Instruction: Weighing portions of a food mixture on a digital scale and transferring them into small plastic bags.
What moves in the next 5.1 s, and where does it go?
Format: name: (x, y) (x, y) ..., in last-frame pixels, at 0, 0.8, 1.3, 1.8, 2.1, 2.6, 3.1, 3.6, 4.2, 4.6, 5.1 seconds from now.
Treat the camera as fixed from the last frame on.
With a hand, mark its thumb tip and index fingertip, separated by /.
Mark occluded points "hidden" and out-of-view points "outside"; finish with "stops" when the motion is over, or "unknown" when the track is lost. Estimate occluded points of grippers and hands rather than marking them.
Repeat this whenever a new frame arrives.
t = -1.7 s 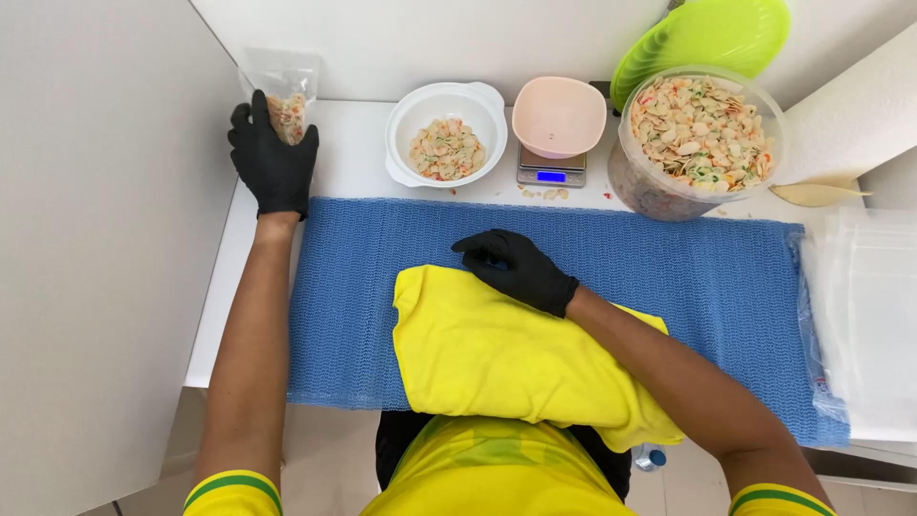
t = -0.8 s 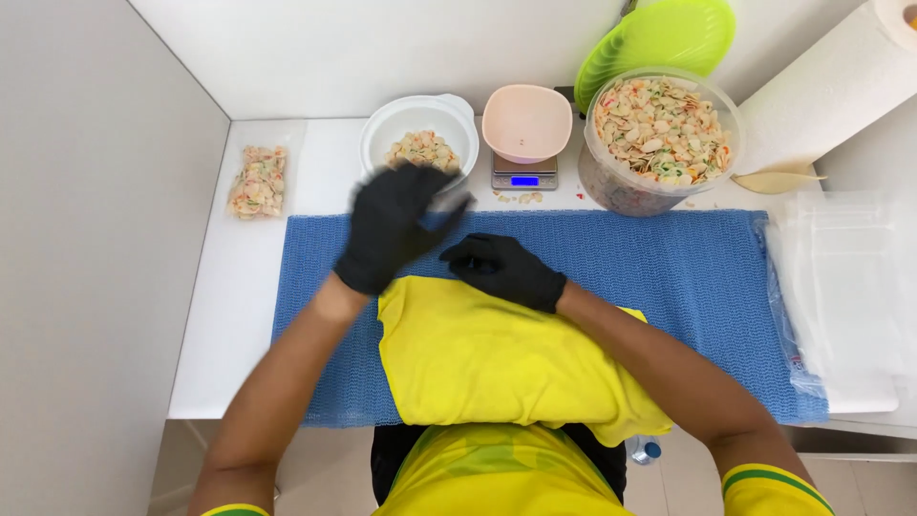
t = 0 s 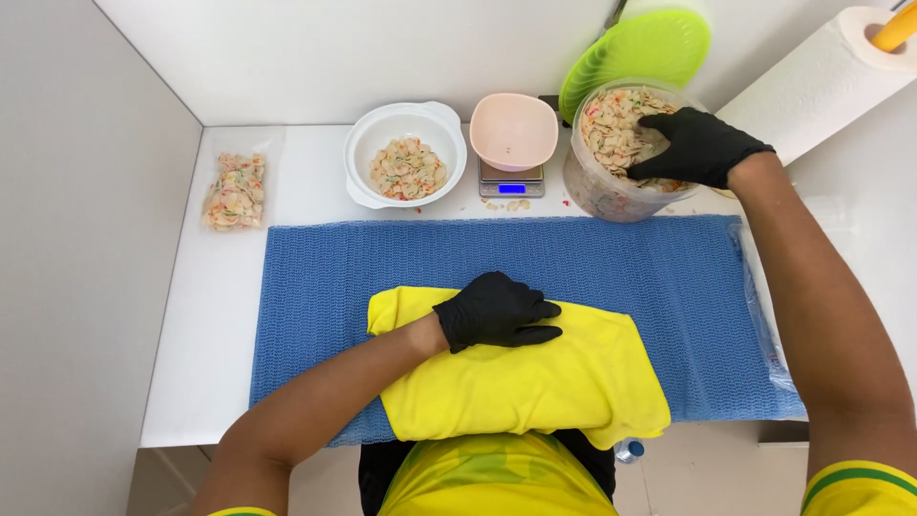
handful of food mixture: hidden (650, 130) (667, 114) (669, 98) (575, 79) (504, 140) stops
right hand: (626, 172)/(638, 120) (634, 142)/(650, 109) (647, 124)/(660, 95) (648, 104)/(669, 65) (560, 89)/(560, 74) (483, 135)/(485, 114) (626, 100)/(643, 90) (613, 167)/(609, 116) (624, 152)/(628, 124) (630, 175)/(625, 123) (608, 170)/(623, 128)

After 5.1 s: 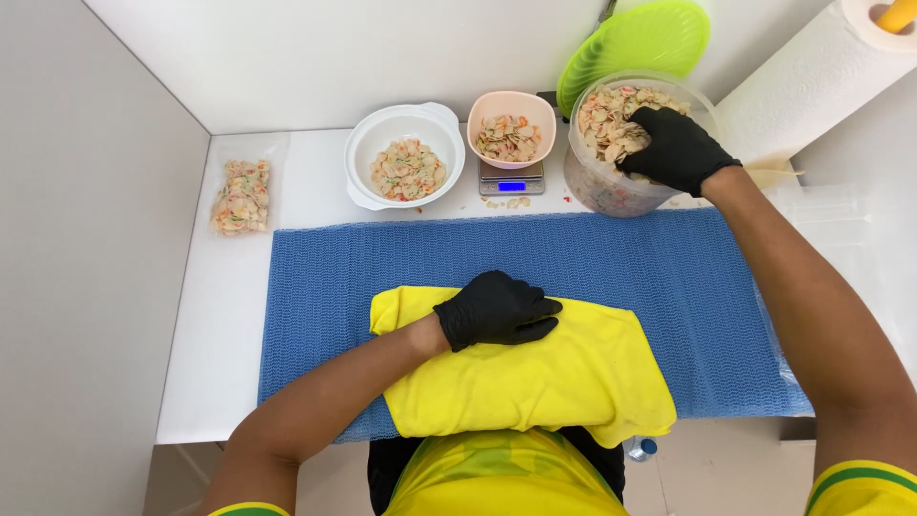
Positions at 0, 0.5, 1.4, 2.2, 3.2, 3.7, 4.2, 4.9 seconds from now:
handful of food mixture: (632, 139) (649, 114) (620, 68) (500, 119) hidden hidden hidden hidden
right hand: (610, 164)/(625, 121) (629, 133)/(639, 106) (601, 94)/(606, 71) (474, 101)/(499, 100) (468, 79)/(513, 87) (482, 90)/(500, 102) (515, 86)/(512, 81) (406, 200)/(395, 165)

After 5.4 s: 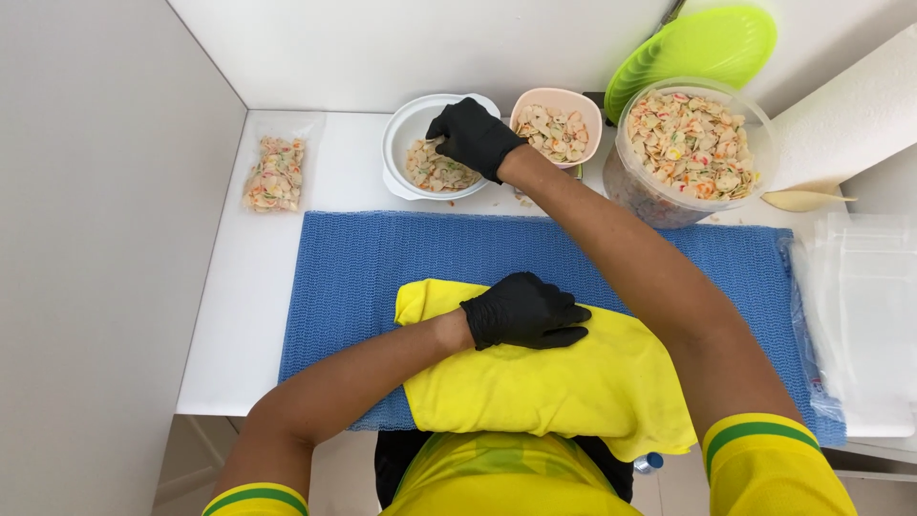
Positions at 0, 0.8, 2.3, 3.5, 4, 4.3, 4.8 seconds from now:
clear plastic zip bag: hidden hidden hidden outside (586, 228) (565, 232) (560, 233)
left hand: (582, 335)/(578, 318) (583, 332)/(586, 314) (582, 331)/(587, 314) (591, 258)/(605, 237) (557, 166)/(567, 162) (554, 179)/(568, 164) (552, 220)/(558, 198)
right hand: (437, 145)/(430, 134) (549, 95)/(555, 89) (674, 156)/(669, 145) outside (645, 177)/(630, 179) (617, 191)/(606, 191) (607, 208)/(633, 182)

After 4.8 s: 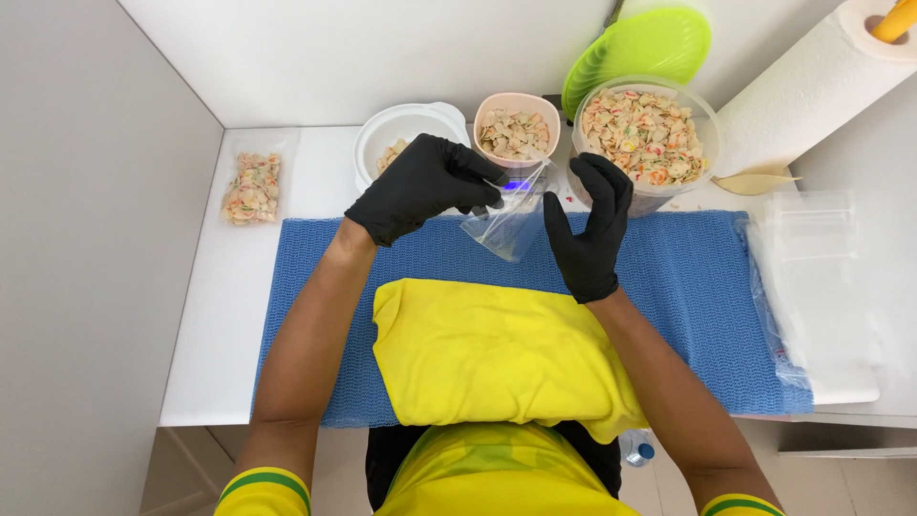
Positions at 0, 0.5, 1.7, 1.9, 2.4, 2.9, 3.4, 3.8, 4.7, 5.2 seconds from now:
clear plastic zip bag: (510, 215) (529, 206) (492, 234) (480, 226) (480, 224) (481, 211) (494, 192) (499, 192) (437, 242) (408, 241)
left hand: (500, 203)/(506, 183) (534, 202)/(531, 193) (524, 270)/(526, 204) (515, 261)/(521, 194) (474, 227)/(485, 209) (428, 147)/(455, 170) (413, 165)/(359, 54) (497, 240)/(478, 106) (499, 268)/(503, 198) (437, 186)/(467, 185)
right hand: (555, 192)/(574, 165) (549, 194)/(562, 186) (497, 261)/(514, 242) (522, 237)/(526, 226) (528, 231)/(524, 245) (546, 204)/(527, 195) (548, 189)/(527, 174) (546, 186)/(531, 174) (512, 211)/(496, 212) (528, 174)/(525, 153)

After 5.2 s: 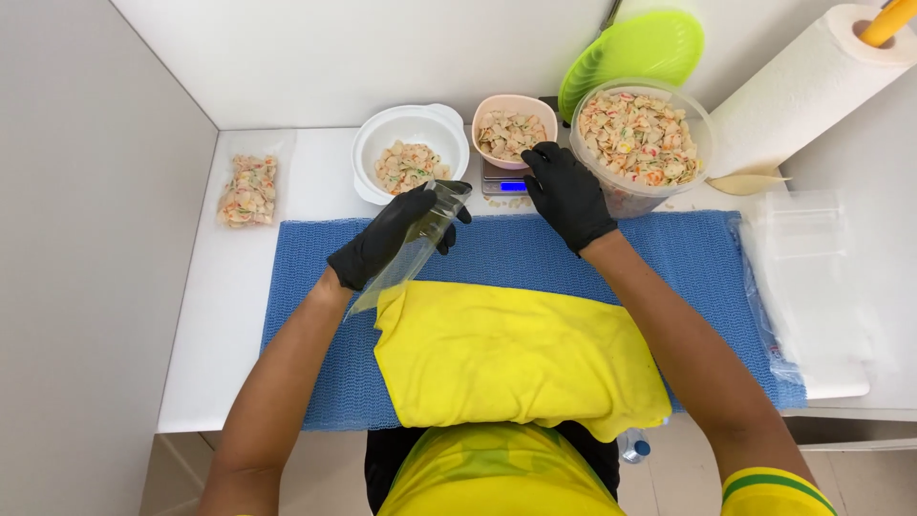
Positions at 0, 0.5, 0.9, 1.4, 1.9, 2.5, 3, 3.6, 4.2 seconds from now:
small pink bowl: (514, 132) (513, 183) (511, 228) stops
clear plastic zip bag: (413, 244) (374, 216) (440, 223) (443, 235) stops
left hand: (442, 189)/(470, 188) (415, 213)/(411, 144) (482, 254)/(467, 162) (477, 272)/(465, 182) (474, 271)/(469, 189) (474, 266)/(468, 190) stops
right hand: (528, 176)/(525, 155) (536, 226)/(530, 220) (535, 271)/(529, 250) (499, 228)/(500, 220) (507, 218)/(510, 218) (505, 232)/(506, 220) (502, 220)/(507, 216) (514, 227)/(508, 219) (511, 208)/(504, 193)

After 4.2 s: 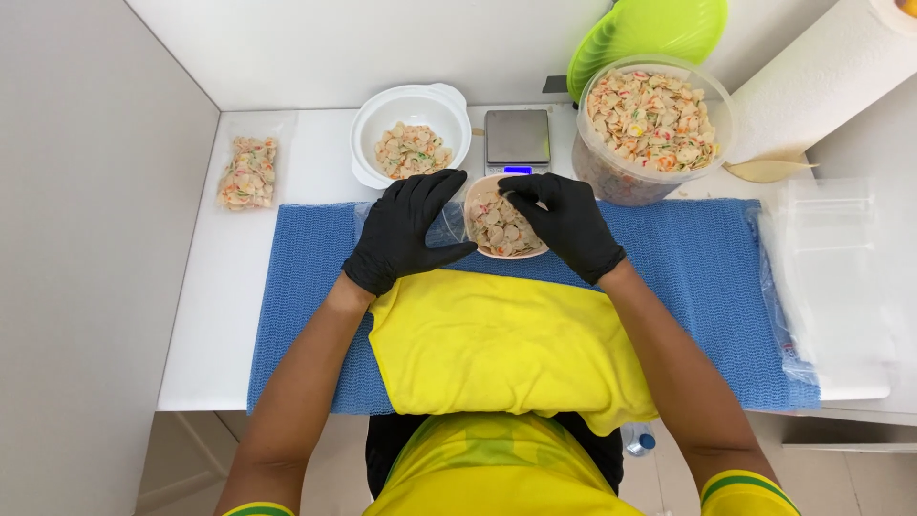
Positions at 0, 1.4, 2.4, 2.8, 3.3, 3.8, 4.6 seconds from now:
clear plastic zip bag: (443, 225) (429, 207) (457, 221) stops
left hand: (475, 252)/(466, 176) (456, 246)/(430, 155) (487, 250)/(479, 178) (482, 244)/(474, 171) (488, 251)/(483, 179) stops
right hand: (509, 194)/(501, 177) (501, 227)/(500, 219) (524, 203)/(514, 188) (509, 220)/(502, 204) (512, 197)/(506, 185) (516, 213)/(510, 203) (515, 217)/(515, 212)

